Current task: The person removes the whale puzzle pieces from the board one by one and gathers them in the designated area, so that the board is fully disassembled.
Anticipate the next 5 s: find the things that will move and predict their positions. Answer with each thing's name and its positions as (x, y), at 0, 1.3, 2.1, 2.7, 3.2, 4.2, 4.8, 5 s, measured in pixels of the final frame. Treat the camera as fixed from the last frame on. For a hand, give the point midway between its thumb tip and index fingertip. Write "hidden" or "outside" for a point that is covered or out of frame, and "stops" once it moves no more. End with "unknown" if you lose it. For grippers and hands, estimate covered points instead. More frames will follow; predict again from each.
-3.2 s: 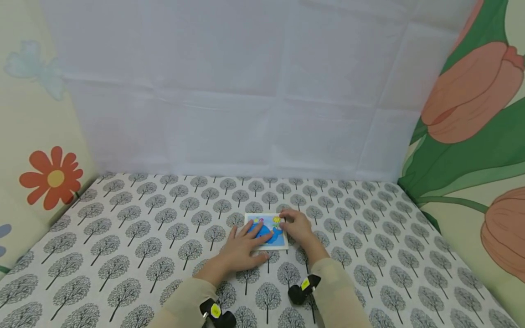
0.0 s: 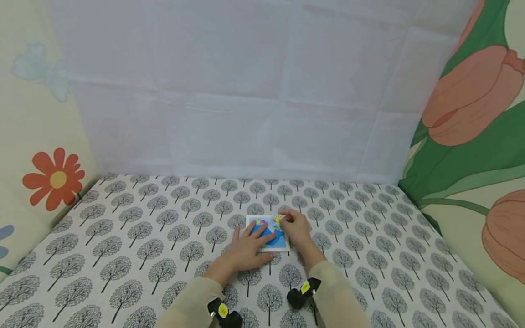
puzzle piece with yellow spot: (278, 220) (298, 212) (319, 210) (332, 208) (341, 209) (347, 212) stops
right hand: (263, 215) (282, 208) (303, 205) (316, 205) (325, 204) (333, 206) stops

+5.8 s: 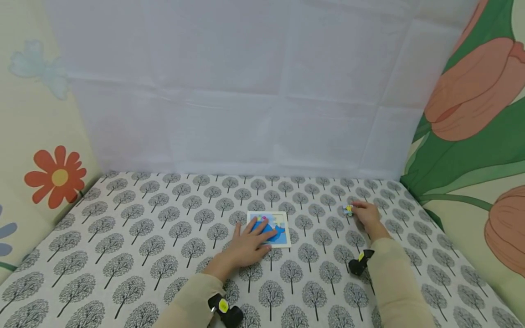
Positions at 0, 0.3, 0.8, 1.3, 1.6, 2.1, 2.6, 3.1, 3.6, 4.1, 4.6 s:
right hand: (335, 204) (336, 204) (335, 202) (329, 198) (324, 200) (310, 198) (293, 199) (280, 202) (268, 205) (263, 211) (259, 215)

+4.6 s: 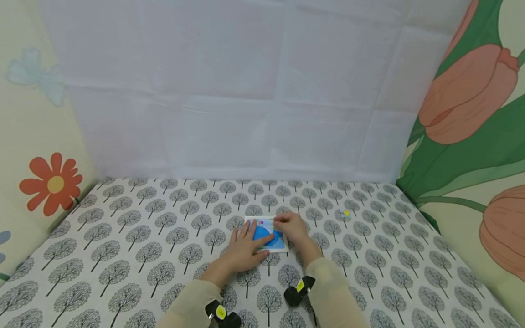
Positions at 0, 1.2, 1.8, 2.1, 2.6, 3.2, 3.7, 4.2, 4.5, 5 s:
puzzle piece with pink spot: (265, 222) (265, 222) (266, 222) (266, 221) (265, 221) (267, 219) (273, 215) (287, 211) (298, 210) (313, 208)
right hand: (257, 219) (256, 222) (256, 221) (255, 220) (255, 220) (258, 216) (263, 212) (277, 209) (287, 207) (302, 205)

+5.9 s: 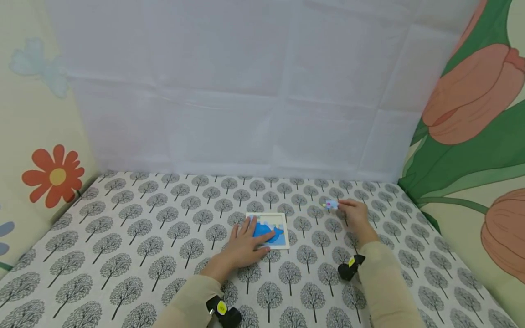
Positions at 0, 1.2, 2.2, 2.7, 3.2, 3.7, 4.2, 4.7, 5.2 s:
right hand: (320, 202) (321, 206) (323, 206) (325, 204) (317, 202) (302, 200) (282, 201) (266, 205) (253, 209)

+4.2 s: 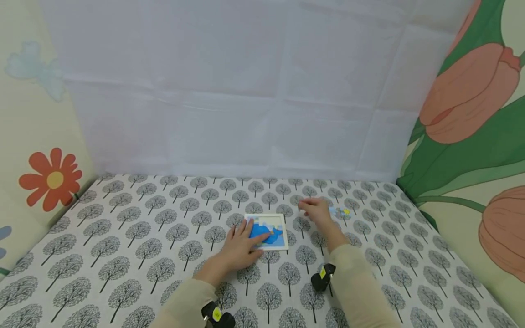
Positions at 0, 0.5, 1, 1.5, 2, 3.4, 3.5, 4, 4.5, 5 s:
right hand: (281, 202) (265, 206) (251, 210) (246, 213) (244, 218) (243, 216) stops

